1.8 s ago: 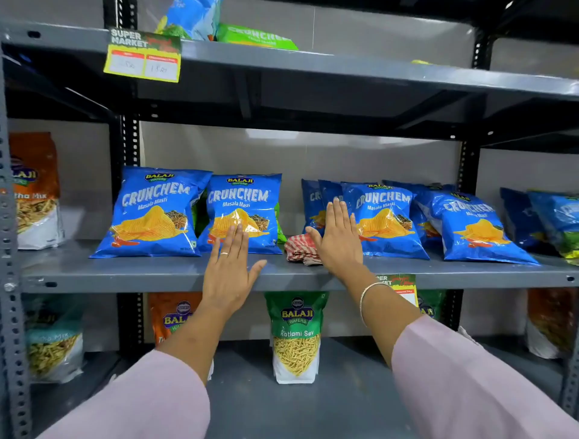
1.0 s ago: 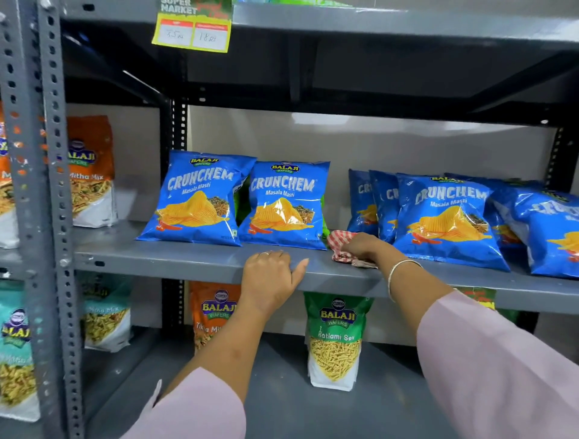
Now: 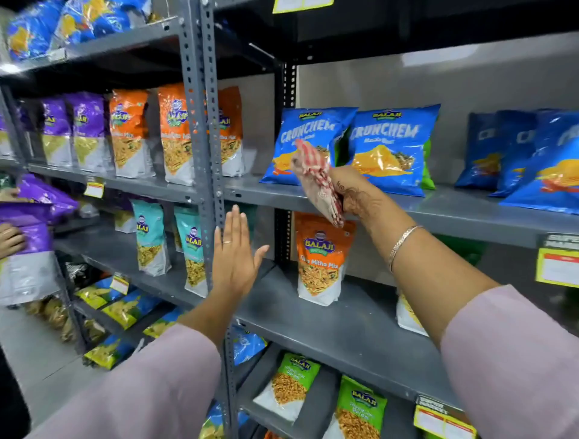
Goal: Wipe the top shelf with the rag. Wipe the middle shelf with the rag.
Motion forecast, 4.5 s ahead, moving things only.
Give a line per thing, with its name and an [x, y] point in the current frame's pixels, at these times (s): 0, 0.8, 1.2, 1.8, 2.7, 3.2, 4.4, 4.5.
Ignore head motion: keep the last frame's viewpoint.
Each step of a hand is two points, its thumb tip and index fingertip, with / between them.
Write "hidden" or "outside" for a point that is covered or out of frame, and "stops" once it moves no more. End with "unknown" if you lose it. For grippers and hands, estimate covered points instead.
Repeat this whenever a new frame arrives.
red and white checked rag: [318, 181] [285, 295] [269, 299] [267, 302] [285, 276] [270, 296] [323, 328] [287, 319]
left hand: [267, 239]/[241, 220] [232, 214]/[215, 189] [231, 217]/[214, 191] [230, 215]/[216, 188] [227, 216]/[212, 193] [229, 215]/[212, 192] stops
right hand: [316, 178]/[316, 181] [277, 293]/[281, 296] [255, 293]/[268, 280] [263, 298]/[255, 300] [274, 275]/[278, 260] [257, 292]/[261, 282] [304, 323]/[318, 308] [274, 319]/[278, 301]

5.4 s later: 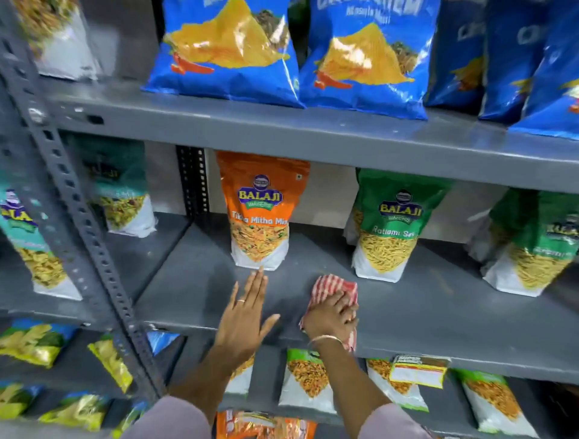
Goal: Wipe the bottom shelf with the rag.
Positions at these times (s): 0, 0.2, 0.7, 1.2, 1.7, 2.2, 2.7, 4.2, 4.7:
red and white checked rag: [332, 306] [332, 285] [323, 252] [310, 239] [310, 297] [337, 299] [266, 304] [314, 276] [351, 303]
left hand: [276, 304]/[261, 276] [278, 309]/[256, 300] [270, 315]/[257, 302] [270, 317]/[257, 304] [264, 322]/[255, 306] [263, 320]/[254, 298] [238, 300]/[217, 276] [287, 319]/[266, 308] [301, 317]/[274, 305]
right hand: [315, 309]/[344, 290] [319, 287]/[339, 274] [310, 253]/[328, 243] [304, 241]/[308, 228] [312, 305]/[298, 286] [330, 305]/[325, 283] [261, 309]/[240, 294] [304, 278]/[303, 259] [343, 317]/[344, 280]

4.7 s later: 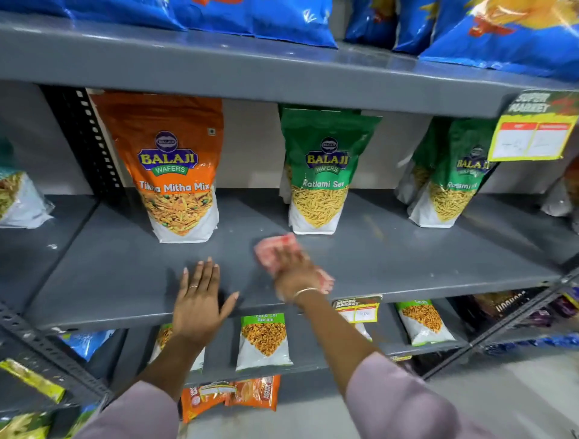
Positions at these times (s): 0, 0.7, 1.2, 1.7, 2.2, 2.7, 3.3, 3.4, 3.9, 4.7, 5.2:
red and white checked rag: [289, 261] [419, 252] [383, 215] [364, 206] [402, 290] [386, 264] [391, 245] [388, 233] [357, 204] [430, 248] [516, 244]
left hand: [236, 285]/[210, 277] [380, 276]/[346, 278] [368, 285]/[342, 269] [369, 285]/[343, 269] [370, 285]/[340, 280] [375, 284]/[342, 263] [380, 277]/[341, 269] [371, 285]/[340, 276] [370, 285]/[342, 271] [377, 281]/[339, 280] [471, 263]/[425, 258]
right hand: [283, 276]/[281, 240] [412, 251]/[421, 233] [371, 219]/[383, 201] [356, 206]/[341, 189] [413, 291]/[393, 285] [378, 270]/[369, 247] [386, 247]/[377, 229] [380, 239]/[371, 218] [350, 211]/[340, 193] [419, 259]/[417, 227] [504, 249]/[502, 222]

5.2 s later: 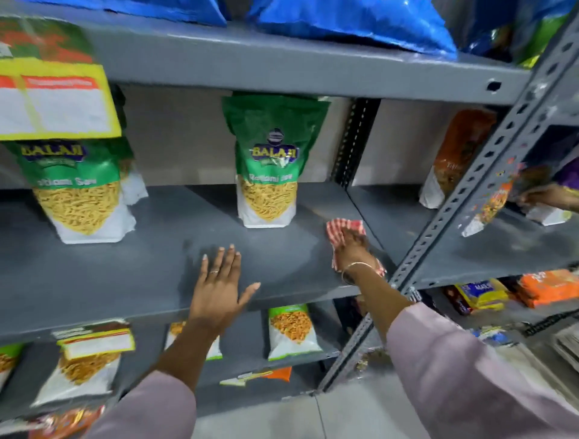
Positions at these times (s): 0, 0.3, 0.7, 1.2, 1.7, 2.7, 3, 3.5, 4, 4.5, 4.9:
red and white checked rag: [352, 244] [323, 239] [345, 219] [335, 244] [325, 230] [343, 202] [365, 231] [343, 273] [371, 265] [378, 265] [341, 243]
left hand: [254, 272]/[228, 266] [307, 275]/[275, 274] [302, 279]/[270, 273] [305, 279]/[274, 275] [306, 278]/[275, 273] [303, 277]/[276, 277] [305, 276]/[275, 278] [307, 279]/[275, 262] [310, 282]/[278, 253] stops
right hand: [337, 250]/[341, 218] [319, 239]/[305, 218] [337, 223]/[332, 201] [331, 250]/[321, 226] [325, 238]/[315, 217] [330, 199]/[341, 188] [355, 234]/[374, 225] [326, 264]/[333, 275] [361, 284]/[366, 268] [377, 270]/[377, 269] [316, 256]/[325, 221]

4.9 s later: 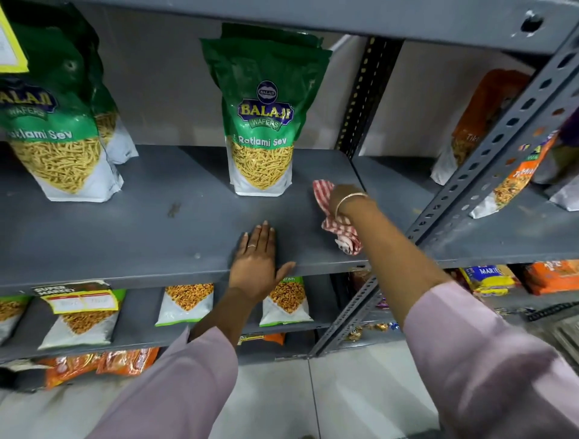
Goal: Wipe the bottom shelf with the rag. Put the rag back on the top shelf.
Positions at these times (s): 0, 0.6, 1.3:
red and white checked rag: [336, 217] [298, 262] [154, 234]
left hand: [296, 258]/[270, 224] [275, 232]/[256, 219] [148, 163]/[142, 168]
right hand: [307, 230]/[321, 193] [304, 264]/[288, 248] [184, 221]/[172, 208]

